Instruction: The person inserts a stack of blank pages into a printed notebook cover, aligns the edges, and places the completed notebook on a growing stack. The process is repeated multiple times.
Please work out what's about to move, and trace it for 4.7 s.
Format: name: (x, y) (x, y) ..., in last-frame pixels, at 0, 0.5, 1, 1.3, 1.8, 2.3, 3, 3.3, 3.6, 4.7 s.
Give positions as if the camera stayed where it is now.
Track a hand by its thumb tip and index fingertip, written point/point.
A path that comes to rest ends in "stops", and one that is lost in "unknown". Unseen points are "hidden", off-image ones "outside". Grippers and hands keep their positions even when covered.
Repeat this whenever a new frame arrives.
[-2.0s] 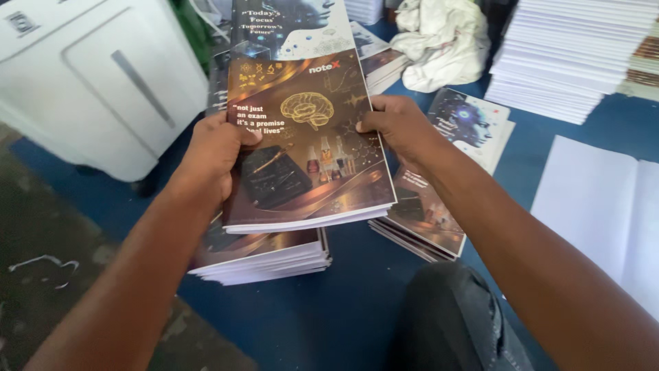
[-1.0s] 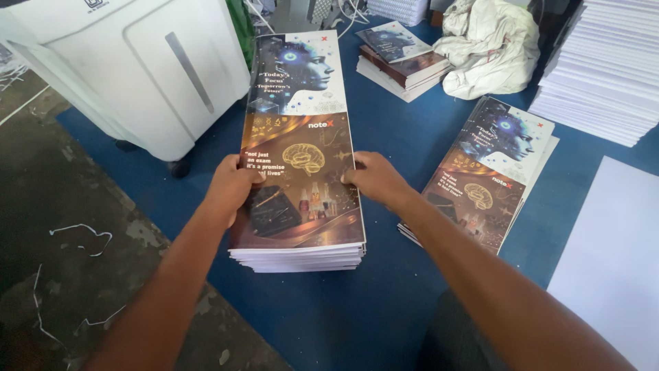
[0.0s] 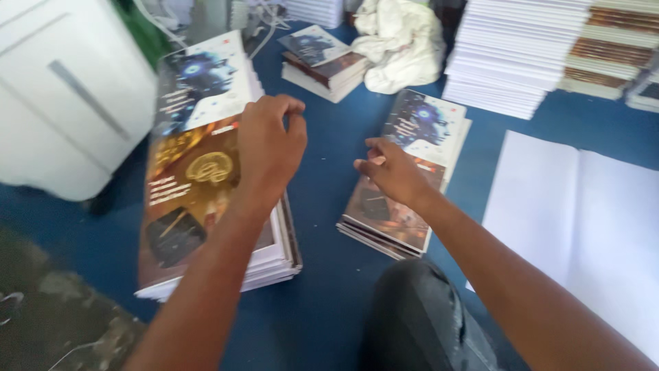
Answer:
white folded index sheet: (577, 232) (577, 232) (577, 232) (577, 232) (600, 245) (600, 243) (608, 241) (592, 247) (597, 249) (598, 248)
left hand: (295, 112)/(298, 106) (466, 171)/(467, 165) (496, 232)/(500, 229) (488, 261)/(477, 251) (517, 256)/(513, 262) (521, 251)/(507, 252) (527, 245)/(514, 245) (514, 244)/(512, 242) (518, 247)/(518, 247) (519, 249)/(521, 249)
right hand: (357, 163)/(368, 141) (509, 209)/(520, 191) (554, 289)/(565, 269) (553, 311)/(564, 287) (537, 305)/(545, 286) (546, 290)/(552, 294) (547, 295)/(551, 297) (581, 292)/(585, 294) (658, 277)/outside outside

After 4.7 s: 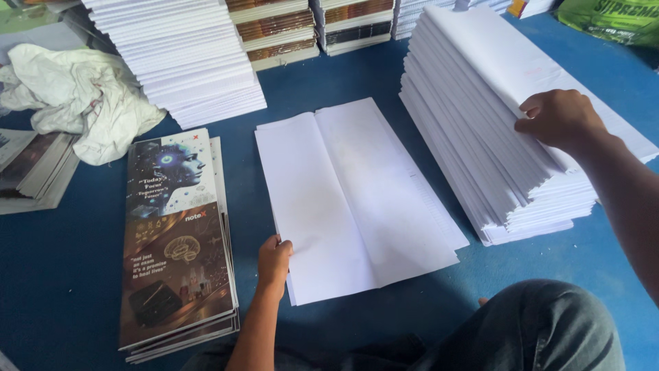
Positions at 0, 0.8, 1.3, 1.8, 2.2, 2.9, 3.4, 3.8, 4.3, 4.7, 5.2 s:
white folded index sheet: (346, 198) (347, 197) (348, 197) (348, 195) (345, 196) (322, 202) (324, 191) (349, 195) (366, 200) (364, 201) (355, 196)
folded bundle of lined pages: (525, 82) (531, 94) (520, 98) (516, 98) (516, 92) (387, 160) (375, 171) (389, 178) (379, 176) (369, 174) (332, 173)
left hand: (290, 248)/(295, 243) (289, 249)/(294, 249) (288, 249)/(293, 245) (287, 246)/(292, 241) (281, 240)/(283, 224) (281, 237)/(278, 210) (332, 229)/(328, 205) (334, 230)/(328, 217) (337, 234)/(326, 223) (327, 229)/(319, 223) (310, 210)/(308, 205)
right hand: (517, 126)/(525, 109) (529, 113)/(558, 119) (528, 120)/(566, 128) (546, 111)/(562, 118) (542, 93)/(551, 80) (408, 169)/(412, 153) (396, 189)/(397, 178) (397, 196)/(398, 188) (388, 194)/(390, 201) (386, 193)/(389, 192) (380, 191)/(381, 188)

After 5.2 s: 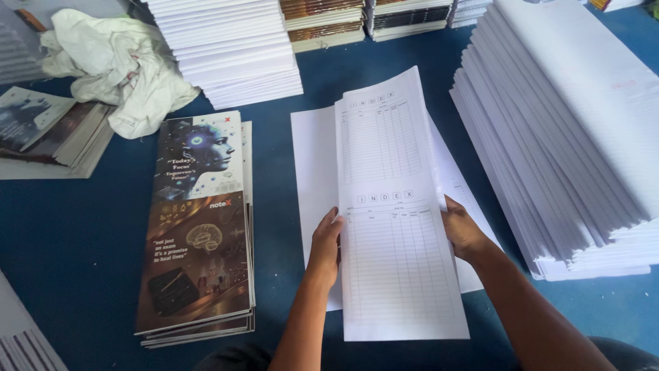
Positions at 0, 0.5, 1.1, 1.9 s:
right hand: (423, 204)/(422, 199) (416, 209)/(411, 194) (414, 211)/(408, 194) (416, 211)/(409, 204)

